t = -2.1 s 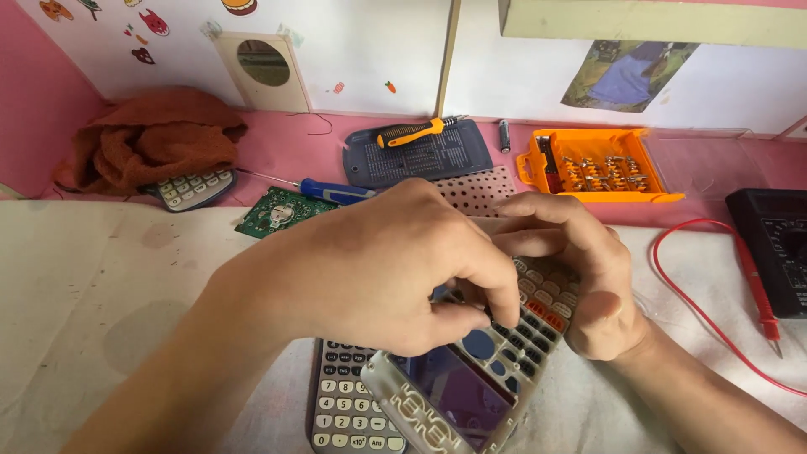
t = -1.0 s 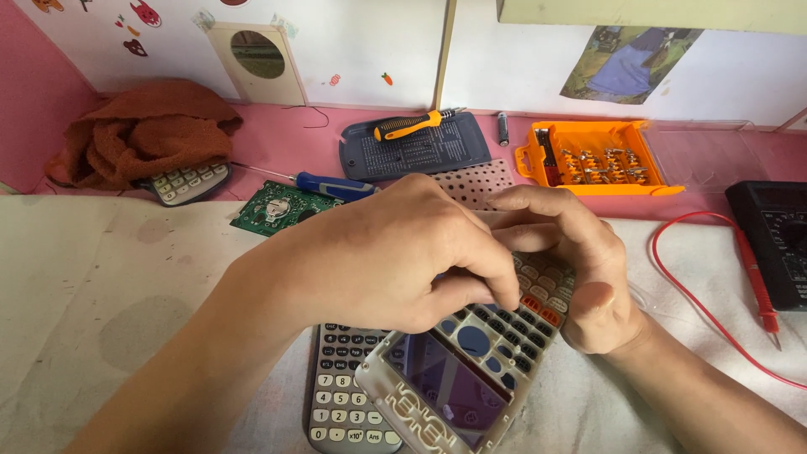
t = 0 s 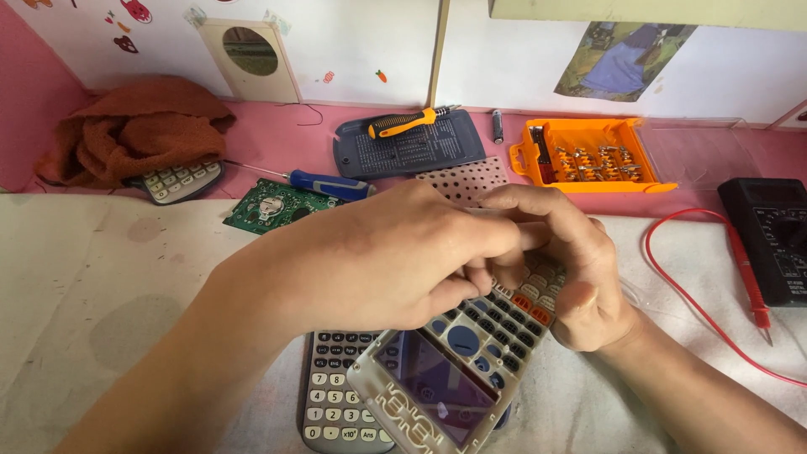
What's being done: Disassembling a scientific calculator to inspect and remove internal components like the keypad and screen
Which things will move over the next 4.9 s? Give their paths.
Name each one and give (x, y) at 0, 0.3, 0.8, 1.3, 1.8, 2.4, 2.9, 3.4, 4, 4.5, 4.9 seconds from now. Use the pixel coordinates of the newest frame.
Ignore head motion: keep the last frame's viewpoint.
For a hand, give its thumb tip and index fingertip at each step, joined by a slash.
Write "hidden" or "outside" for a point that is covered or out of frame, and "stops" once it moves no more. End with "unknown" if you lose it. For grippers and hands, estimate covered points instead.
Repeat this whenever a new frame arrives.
silver calculator front shell with keys: (460, 343) (464, 342) (461, 345) (493, 312) (543, 258) (644, 231) (659, 202) (629, 244) (462, 370) (471, 352) (492, 303)
small black calculator key: hidden hidden hidden hidden hidden (439, 267) (468, 177) (493, 187) (504, 274) (513, 341) hidden
left hand: (478, 290)/(496, 289) (457, 289)/(487, 296) (486, 296)/(493, 285) (381, 232)/(419, 230) (415, 251)/(428, 249) (427, 257)/(465, 257) (461, 185)/(489, 172) (486, 196)/(520, 166) (503, 359)/(523, 357) (488, 330)/(513, 344) (516, 312)/(413, 316)
right hand: (582, 295)/(490, 204) (586, 297)/(490, 200) (583, 296)/(493, 203) (643, 242)/(528, 172) (707, 171)/(575, 135) (732, 145)/(556, 126) (698, 159)/(518, 139) (684, 150)/(491, 173) (630, 268)/(475, 205) (641, 250)/(485, 191) (645, 210)/(518, 169)

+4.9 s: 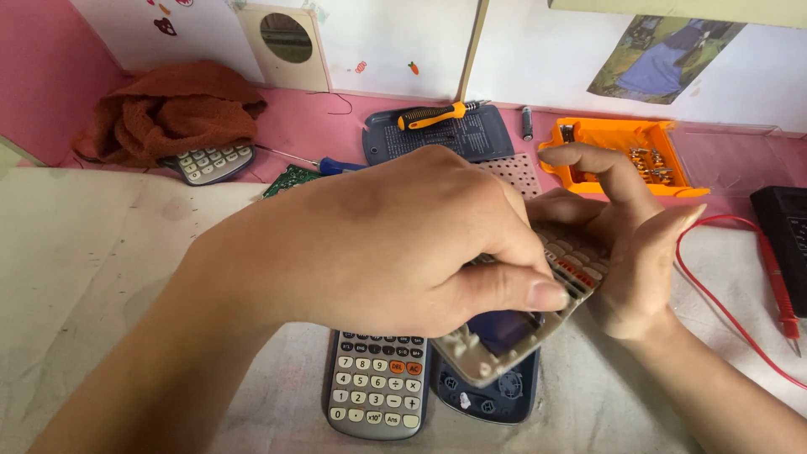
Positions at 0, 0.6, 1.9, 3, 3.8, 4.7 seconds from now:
silver calculator front shell with keys: (523, 296) (529, 261) (517, 224) (511, 227) (501, 246) (529, 189)
left hand: (562, 302)/(455, 301) (523, 290)/(441, 314) (527, 376)/(514, 387) (548, 392)/(539, 403) (538, 365)/(541, 371) (409, 301)/(430, 318)
right hand: (697, 207)/(553, 165) (659, 253)/(568, 160) (672, 205)/(599, 141) (645, 210)/(591, 144) (621, 251)/(578, 156) (660, 166)/(623, 124)

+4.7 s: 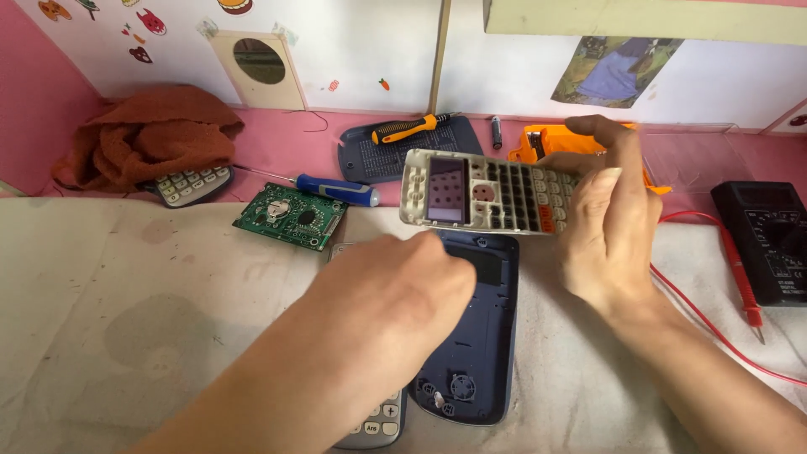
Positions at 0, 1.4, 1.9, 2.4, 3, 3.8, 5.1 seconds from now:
silver calculator front shell with keys: (492, 194) (516, 253) (496, 286) (488, 295) (511, 313) (560, 354) (623, 239)
small blue calculator key: hidden hidden (448, 266) (454, 271) (462, 284) (511, 356) (595, 211)
left hand: (386, 307)/(407, 323) (386, 249)/(414, 271) (432, 267)/(484, 234) (435, 276)/(485, 250) (449, 284)/(458, 301) (467, 337)/(519, 360) (435, 368)/(445, 385)
right hand: (603, 169)/(576, 130) (629, 255)/(580, 154) (646, 288)/(563, 170) (634, 288)/(554, 174) (699, 252)/(571, 170) (756, 268)/(544, 187) (773, 184)/(672, 99)

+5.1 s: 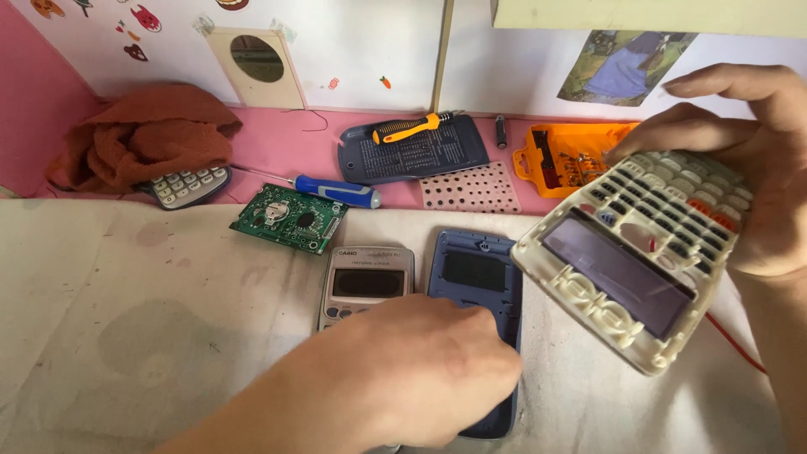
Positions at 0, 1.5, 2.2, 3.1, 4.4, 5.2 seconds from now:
silver calculator front shell with keys: (637, 246) (595, 247) (563, 293) (593, 320) (549, 316) (557, 319)
small blue calculator key: (607, 217) (565, 226) (527, 281) (549, 312) (512, 303) (519, 312)
left hand: (439, 381)/(449, 398) (406, 287)/(431, 293) (478, 272)/(484, 237) (536, 354)/(529, 294) (480, 292)/(488, 292) (492, 333)/(502, 321)
right hand: (805, 191)/(688, 99) (749, 205)/(639, 128) (721, 281)/(588, 171) outside/(598, 176) (714, 309)/(564, 183) (741, 314)/(565, 180)

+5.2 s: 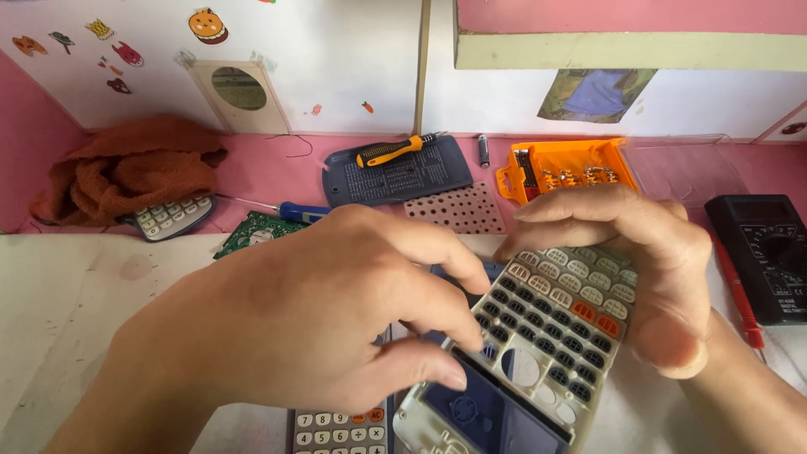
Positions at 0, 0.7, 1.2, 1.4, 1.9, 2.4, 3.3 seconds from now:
silver calculator front shell with keys: (527, 359) (578, 287) (616, 232) (611, 234) (587, 251) (550, 292) (517, 233)
small blue calculator key: (489, 352) (556, 253) (587, 208) (582, 211) (557, 229) (533, 224) (487, 213)
left hand: (463, 374)/(475, 359) (410, 230)/(413, 259) (444, 283)/(452, 283) (437, 272)/(444, 280) (415, 237)/(416, 238) (508, 312)/(543, 316) (488, 274)/(478, 289)
right hand: (695, 368)/(536, 210) (778, 268)/(624, 148) outside/(686, 114) (802, 180)/(677, 115) (760, 215)/(641, 129) (667, 273)/(574, 166) (632, 214)/(594, 133)

